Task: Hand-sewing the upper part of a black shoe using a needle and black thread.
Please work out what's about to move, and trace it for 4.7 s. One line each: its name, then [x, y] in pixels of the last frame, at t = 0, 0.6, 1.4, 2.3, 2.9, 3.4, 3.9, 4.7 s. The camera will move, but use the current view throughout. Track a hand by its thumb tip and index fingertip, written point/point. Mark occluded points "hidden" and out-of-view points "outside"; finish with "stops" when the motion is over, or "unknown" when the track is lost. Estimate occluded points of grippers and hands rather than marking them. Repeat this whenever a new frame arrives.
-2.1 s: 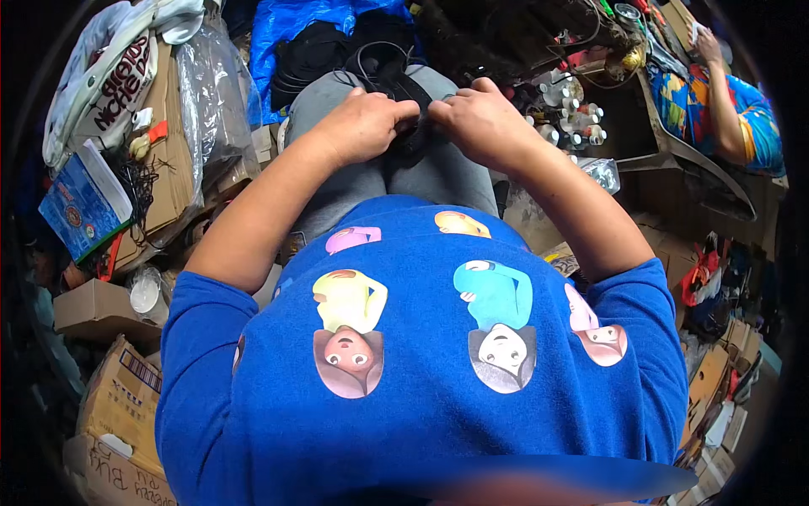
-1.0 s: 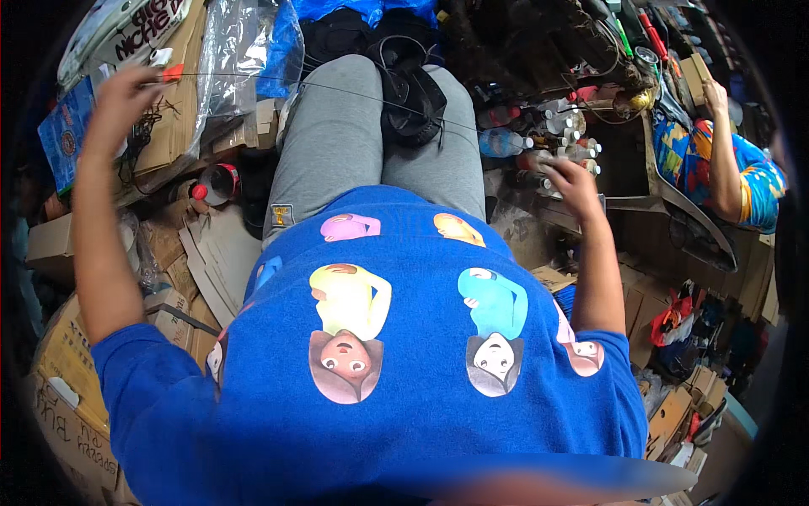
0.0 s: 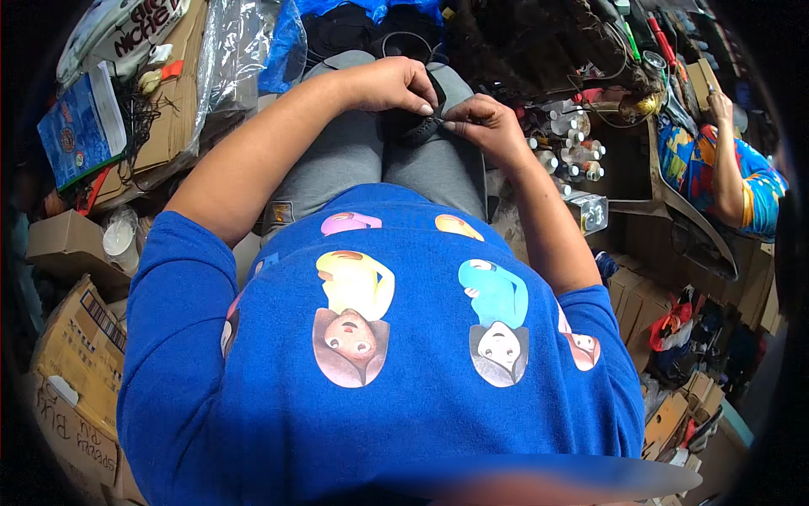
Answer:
left hand: [425, 115]/[432, 109] [408, 124]/[433, 117] [354, 135]/[347, 123] [368, 71]/[362, 57] [406, 150]/[420, 134] [415, 100]/[436, 94] [421, 110]/[435, 98] [429, 113]/[438, 100]
right hand: [446, 129]/[446, 115] [456, 127]/[445, 125] [596, 125]/[565, 111] [569, 160]/[557, 151] [459, 137]/[478, 137] [477, 134]/[465, 120] [472, 131]/[462, 118] [469, 130]/[456, 120]

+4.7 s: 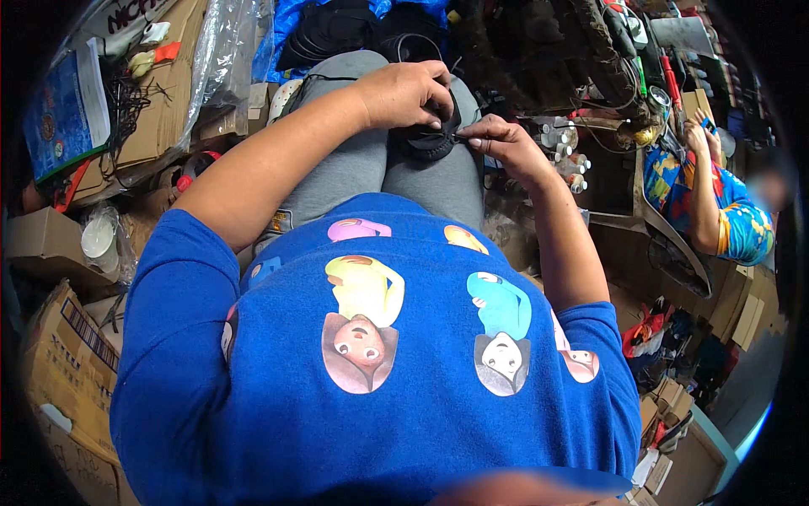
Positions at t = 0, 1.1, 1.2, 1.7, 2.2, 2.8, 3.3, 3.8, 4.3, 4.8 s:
black thread with needles: [454, 135] [430, 129] [432, 130] [434, 131] [435, 132] [437, 131] [441, 129] [456, 133] [444, 120] [421, 122]
left hand: [433, 125]/[444, 113] [385, 128]/[400, 122] [398, 125]/[413, 119] [401, 126]/[417, 125] [404, 126]/[419, 125] [414, 134]/[415, 122] [418, 122]/[419, 115] [420, 127]/[425, 118] [413, 127]/[419, 121] [281, 98]/[287, 89]
right hand: [470, 146]/[459, 134] [467, 162]/[447, 141] [474, 153]/[450, 135] [466, 144]/[448, 132] [463, 145]/[447, 132] [451, 144]/[446, 128] [455, 134]/[462, 133] [484, 171]/[488, 169] [464, 132]/[460, 129] [520, 149]/[522, 148]

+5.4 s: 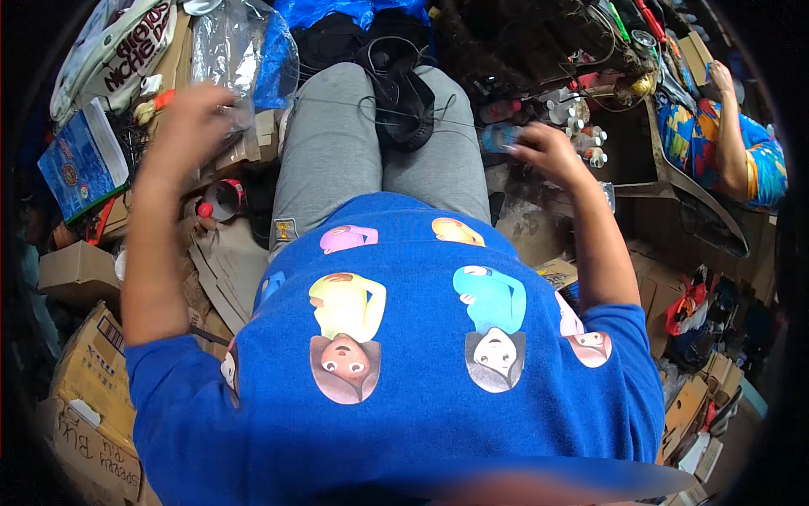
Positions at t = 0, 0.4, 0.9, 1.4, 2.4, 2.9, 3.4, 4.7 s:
black shoe upper: [403, 99] [403, 99] [400, 103] [403, 103] [405, 99] [398, 98] [398, 98] [386, 83]
black thread with needles: [411, 116] [407, 116] [435, 117] [429, 123] [429, 122] [417, 123] [425, 117] [389, 121]
left hand: [230, 113]/[231, 98] [280, 94]/[286, 65] [417, 110]/[419, 93] [408, 123]/[428, 117] [411, 116]/[411, 85] [346, 115]/[350, 111] [306, 28]/[301, 70] [343, 50]/[328, 41]
right hand: [510, 149]/[520, 146] [536, 165]/[530, 154] [453, 116]/[446, 107] [451, 138]/[436, 123] [442, 127]/[442, 126] [533, 145]/[524, 138] [501, 162]/[514, 172] [412, 131]/[427, 125]

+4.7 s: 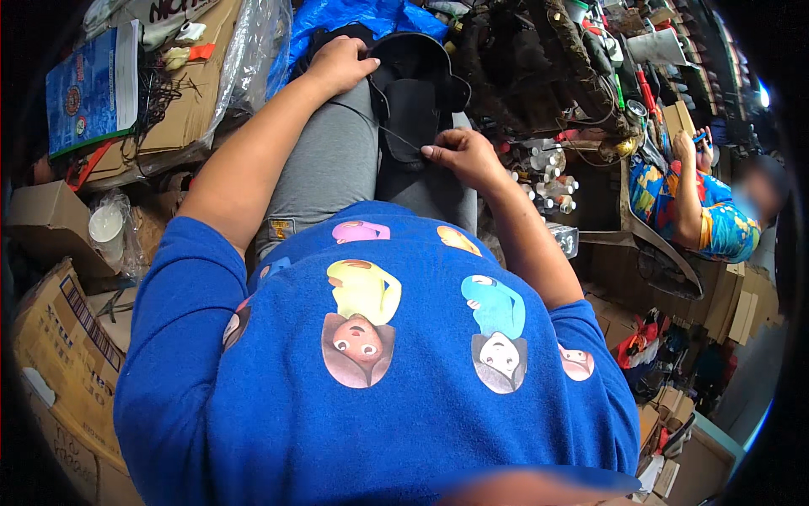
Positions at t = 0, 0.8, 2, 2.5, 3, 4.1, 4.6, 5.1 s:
black shoe upper: [412, 104] [437, 113] [432, 126] [429, 128] [430, 130] [431, 126] [432, 131] [430, 123]
black thread with needles: [402, 139] [443, 148] [458, 160] [457, 164] [452, 161] [449, 157] [447, 146] [430, 152]
left hand: [378, 62]/[363, 49] [429, 177]/[430, 153] [443, 140]/[452, 134] [441, 144]/[454, 144] [439, 144]/[453, 147] [431, 151]/[448, 150] [422, 105]/[447, 97] [394, 146]/[405, 141]
right hand: [424, 152]/[435, 150] [449, 150]/[456, 159] [481, 173]/[472, 159] [479, 171]/[470, 160] [474, 171]/[463, 155] [467, 166]/[459, 158] [456, 169]/[454, 157] [461, 179]/[446, 162]

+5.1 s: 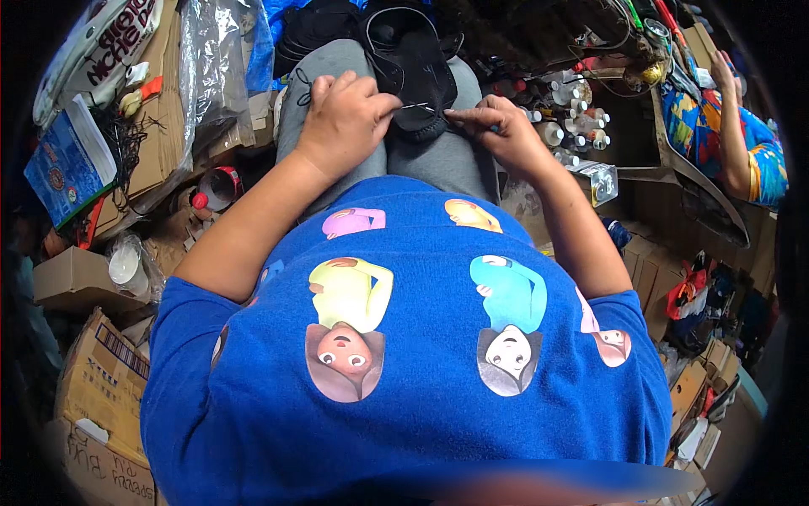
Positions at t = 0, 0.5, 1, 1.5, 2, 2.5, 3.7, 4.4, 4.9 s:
black thread with needles: [427, 109] [430, 112] [433, 113] [433, 114] [433, 114] [434, 116] [456, 116] [430, 117] [445, 115]
left hand: [384, 112]/[395, 104] [388, 109]/[404, 106] [403, 109]/[414, 105] [392, 113]/[411, 109] [406, 123]/[409, 115] [416, 118]/[415, 106] [414, 115]/[420, 111] [386, 124]/[397, 120] [352, 75]/[352, 73]
right hand: [471, 132]/[449, 117] [468, 117]/[449, 110] [463, 121]/[444, 109] [464, 126]/[446, 110] [459, 128]/[447, 113] [445, 117]/[442, 108] [507, 112]/[507, 109] [460, 122]/[454, 118] [577, 62]/[562, 54]

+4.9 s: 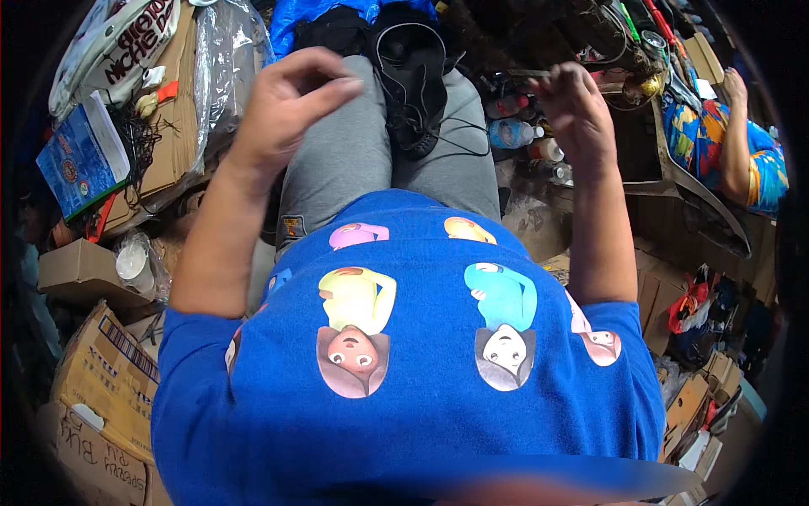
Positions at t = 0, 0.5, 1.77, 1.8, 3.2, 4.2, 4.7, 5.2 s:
black thread with needles: [445, 129] [465, 128] [454, 127] [456, 125] [441, 129] [430, 124] [408, 103] [416, 106]
left hand: [357, 90]/[357, 88] [454, 119]/[457, 95] [377, 100]/[394, 77] [411, 113]/[428, 92] [412, 123]/[442, 122] [346, 158]/[350, 140] [317, 25]/[308, 55] [351, 25]/[328, 39]
right hand: [572, 77]/[559, 68] [490, 116]/[482, 105] [500, 135]/[490, 120] [483, 122]/[473, 106] [463, 140]/[456, 139] [567, 130]/[541, 131] [511, 177]/[526, 186] [509, 111]/[516, 75]

